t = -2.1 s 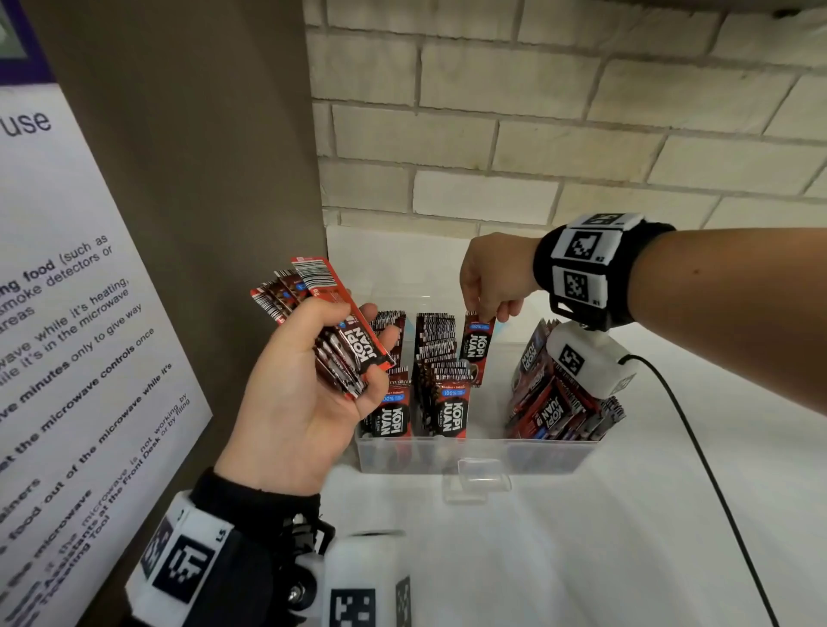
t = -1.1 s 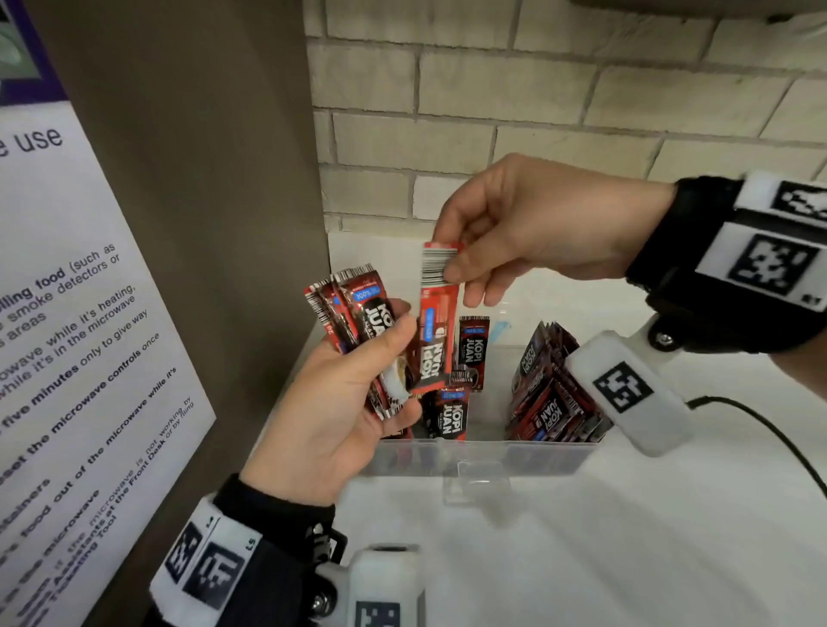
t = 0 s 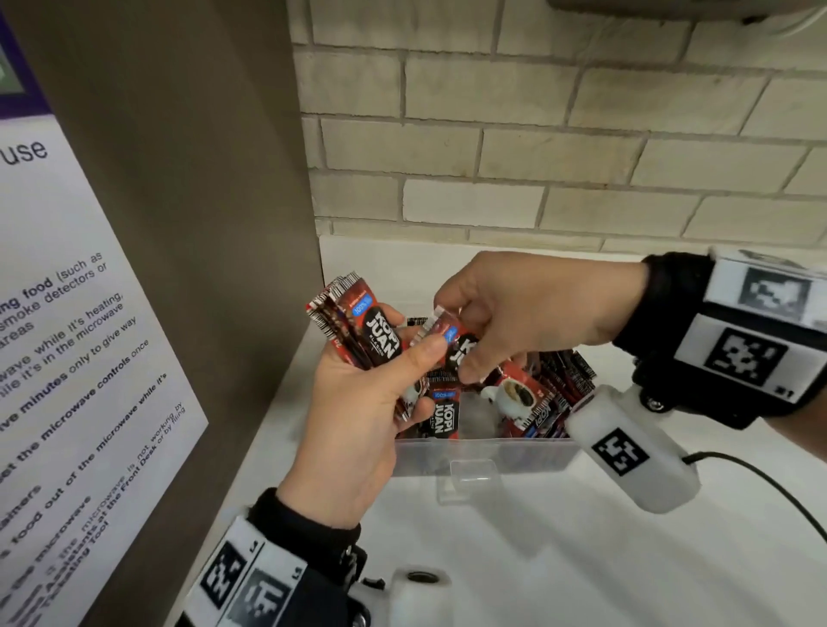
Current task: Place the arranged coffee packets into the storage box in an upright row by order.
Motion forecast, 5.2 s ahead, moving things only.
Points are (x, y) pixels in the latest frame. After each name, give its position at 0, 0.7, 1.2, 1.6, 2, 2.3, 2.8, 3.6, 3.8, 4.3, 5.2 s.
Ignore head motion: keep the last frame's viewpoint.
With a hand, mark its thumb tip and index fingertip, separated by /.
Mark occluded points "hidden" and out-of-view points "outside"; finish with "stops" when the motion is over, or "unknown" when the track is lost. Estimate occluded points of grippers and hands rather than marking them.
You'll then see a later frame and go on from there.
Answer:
bunch of red and black coffee packets: (367, 339) (337, 337) (335, 332) (336, 331) (336, 332) (355, 339) (368, 347) (342, 344) (357, 343) (358, 343) (371, 345)
red and black Kopi Juan packet: (485, 366) (477, 284) (466, 352) (466, 355) (464, 355) (463, 356) (463, 356) (463, 356) hidden hidden hidden
red and black Kopi Juan packet: hidden hidden hidden hidden hidden (364, 338) (443, 312) (490, 343) (477, 362) (471, 359) (461, 362)
red and black Kopi Juan packet: hidden hidden hidden hidden hidden hidden (372, 351) (349, 345) (361, 342) (364, 342) (415, 340)
left hand: (445, 344)/(408, 321) (411, 338)/(379, 318) (407, 336)/(375, 311) (406, 334)/(377, 311) (408, 340)/(377, 308) (386, 337)/(397, 308) (408, 321)/(431, 326) (368, 322)/(379, 323) (371, 322)/(402, 318) (373, 323)/(403, 318) (424, 356)/(420, 334)
right hand: (452, 379)/(450, 355) (494, 250)/(478, 243) (474, 332)/(473, 318) (473, 336)/(474, 324) (475, 333)/(481, 317) (448, 268)/(460, 261) (458, 286)/(447, 273) (495, 302)/(490, 299) (477, 327)/(475, 322) (479, 328)/(478, 324) (405, 271)/(409, 273)

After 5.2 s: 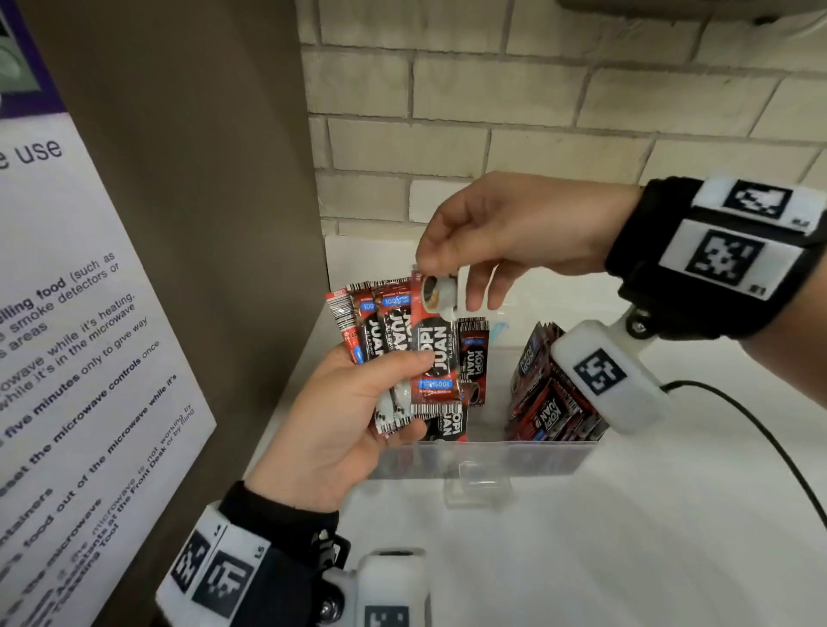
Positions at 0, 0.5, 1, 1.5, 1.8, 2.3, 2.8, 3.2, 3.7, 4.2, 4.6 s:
bunch of red and black coffee packets: (381, 346) (345, 328) (380, 345) (349, 347) (352, 352) (355, 349) (387, 352) (388, 350) (374, 352) stops
red and black Kopi Juan packet: (437, 343) (445, 312) (466, 368) (500, 352) (489, 376) (486, 371) (485, 382) (485, 382) (485, 382) hidden hidden
red and black Kopi Juan packet: hidden hidden hidden hidden hidden hidden (404, 345) (451, 330) (495, 322) (485, 382) (485, 375)
red and black Kopi Juan packet: hidden hidden hidden hidden hidden hidden hidden (396, 353) (382, 353) stops
left hand: (436, 358)/(430, 336) (414, 334)/(396, 316) (445, 366)/(421, 337) (391, 309)/(390, 325) (385, 312)/(386, 320) (391, 314)/(394, 323) (412, 339)/(425, 326) (455, 376)/(443, 338) (443, 360)/(420, 336) (437, 351)/(421, 334) (440, 358)/(423, 334)
right hand: (418, 272)/(420, 275) (504, 357)/(492, 335) (449, 342)/(439, 303) (495, 306)/(502, 312) (485, 349)/(482, 339) (483, 343)/(487, 330) (452, 291)/(459, 281) (465, 297)/(459, 287) (512, 285)/(507, 273) (490, 346)/(486, 340) (496, 343)/(497, 338)

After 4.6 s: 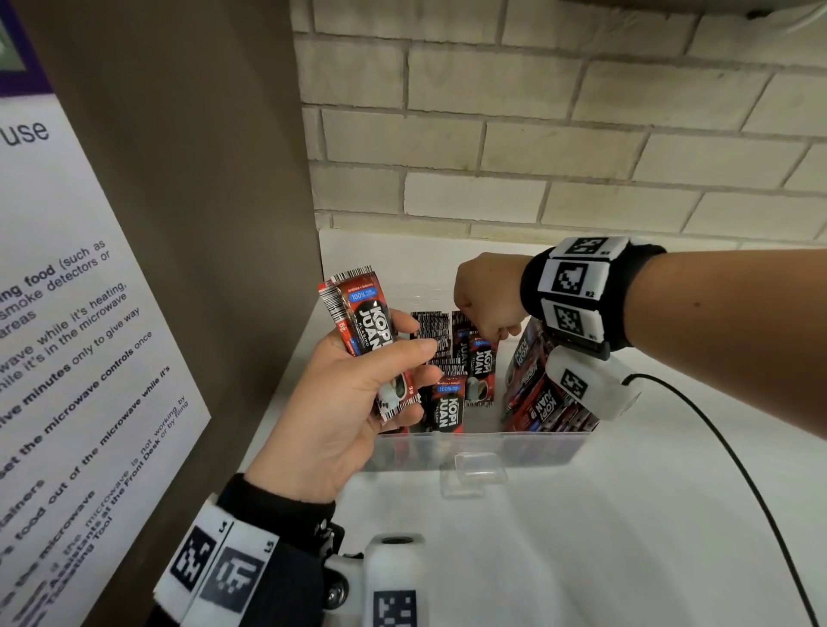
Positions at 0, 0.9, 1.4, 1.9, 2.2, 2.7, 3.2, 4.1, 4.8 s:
red and black Kopi Juan packet: (377, 339) (427, 340) (479, 287) (491, 381) (486, 374) (483, 381) (483, 381) hidden hidden
red and black Kopi Juan packet: hidden (382, 340) (370, 348) (369, 348) (371, 349) (385, 343) (438, 321) (488, 407) (492, 387)
red and black Kopi Juan packet: hidden hidden hidden hidden hidden (350, 325) (374, 343) (390, 345) (367, 323)
left hand: (436, 348)/(420, 325) (439, 342)/(439, 327) (424, 334)/(417, 325) (377, 308)/(396, 323) (383, 310)/(400, 323) (400, 331)/(407, 320) (416, 305)/(431, 321) (460, 368)/(455, 346) (382, 332)/(384, 319)
right hand: (491, 335)/(492, 330) (429, 242)/(438, 231) (494, 258)/(493, 250) (487, 353)/(484, 338) (490, 343)/(485, 330) (481, 281)/(489, 286) (467, 285)/(463, 270) (456, 366)/(426, 306) (494, 357)/(488, 341)

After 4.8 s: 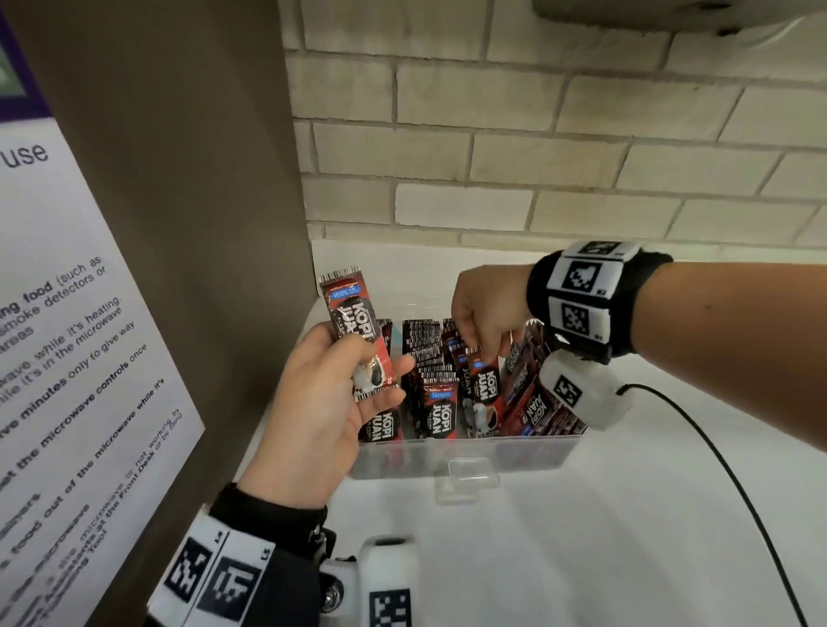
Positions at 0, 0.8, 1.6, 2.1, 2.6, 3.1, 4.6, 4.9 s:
red and black Kopi Juan packet: (359, 332) (383, 324) (513, 310) hidden hidden hidden hidden hidden
left hand: (374, 341)/(376, 328) (384, 342)/(387, 323) (487, 345)/(489, 329) (483, 326)/(508, 332) (472, 317)/(506, 330) (470, 320)/(492, 327) (466, 296)/(469, 330) (473, 298)/(471, 324)
right hand: (485, 363)/(479, 347) (473, 342)/(482, 327) (512, 278)/(503, 272) (487, 346)/(480, 344) (475, 361)/(478, 359) (487, 346)/(492, 339) (478, 382)/(491, 357) (478, 377)/(496, 351)

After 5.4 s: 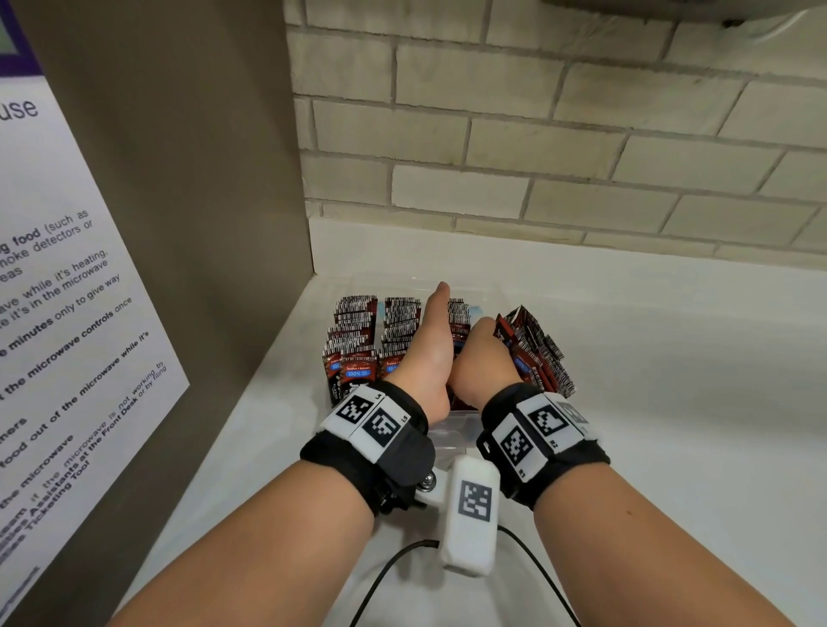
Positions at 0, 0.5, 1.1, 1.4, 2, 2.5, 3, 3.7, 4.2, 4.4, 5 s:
left hand: (451, 279)/(452, 309) (457, 279)/(469, 310) (450, 278)/(442, 296) (456, 264)/(442, 277) (392, 332)/(377, 319) (382, 335)/(381, 343) (397, 333)/(394, 338) (393, 320)/(392, 304) (425, 324)/(393, 330) (422, 322)/(390, 334) (419, 347)/(379, 275)
right hand: (459, 358)/(481, 328) (463, 358)/(467, 348) (453, 353)/(460, 344) (449, 340)/(467, 310) (409, 381)/(424, 341) (391, 398)/(422, 373) (387, 401)/(425, 376) (390, 395)/(422, 376) (396, 393)/(410, 374) (400, 394)/(420, 379) (394, 393)/(399, 370)

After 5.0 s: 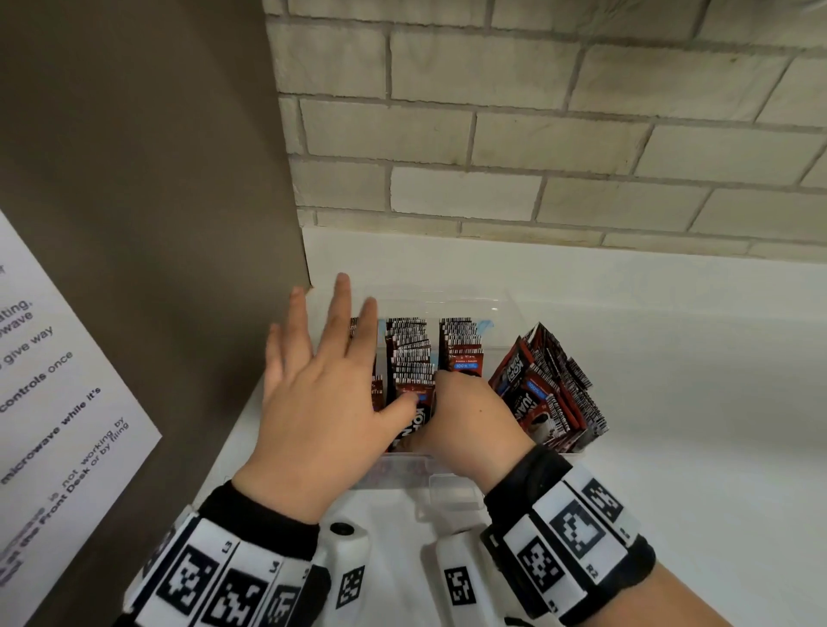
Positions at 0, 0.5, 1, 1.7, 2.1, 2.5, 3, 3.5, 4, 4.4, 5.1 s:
left hand: (426, 383)/(378, 296) (393, 410)/(333, 298) (392, 383)/(344, 293) (382, 413)/(359, 312) (386, 411)/(358, 309) (370, 412)/(364, 309) (380, 347)/(363, 292) (355, 329)/(358, 330) (386, 334)/(380, 328) (375, 311)/(374, 309) (280, 316)/(315, 326)
right hand: (399, 427)/(404, 398) (391, 432)/(400, 404) (393, 434)/(405, 404) (405, 430)/(411, 412) (401, 431)/(416, 414) (403, 429)/(414, 411) (399, 430)/(416, 414) (402, 432)/(423, 418) (402, 436)/(419, 416) (402, 431)/(421, 420) (327, 386)/(341, 389)

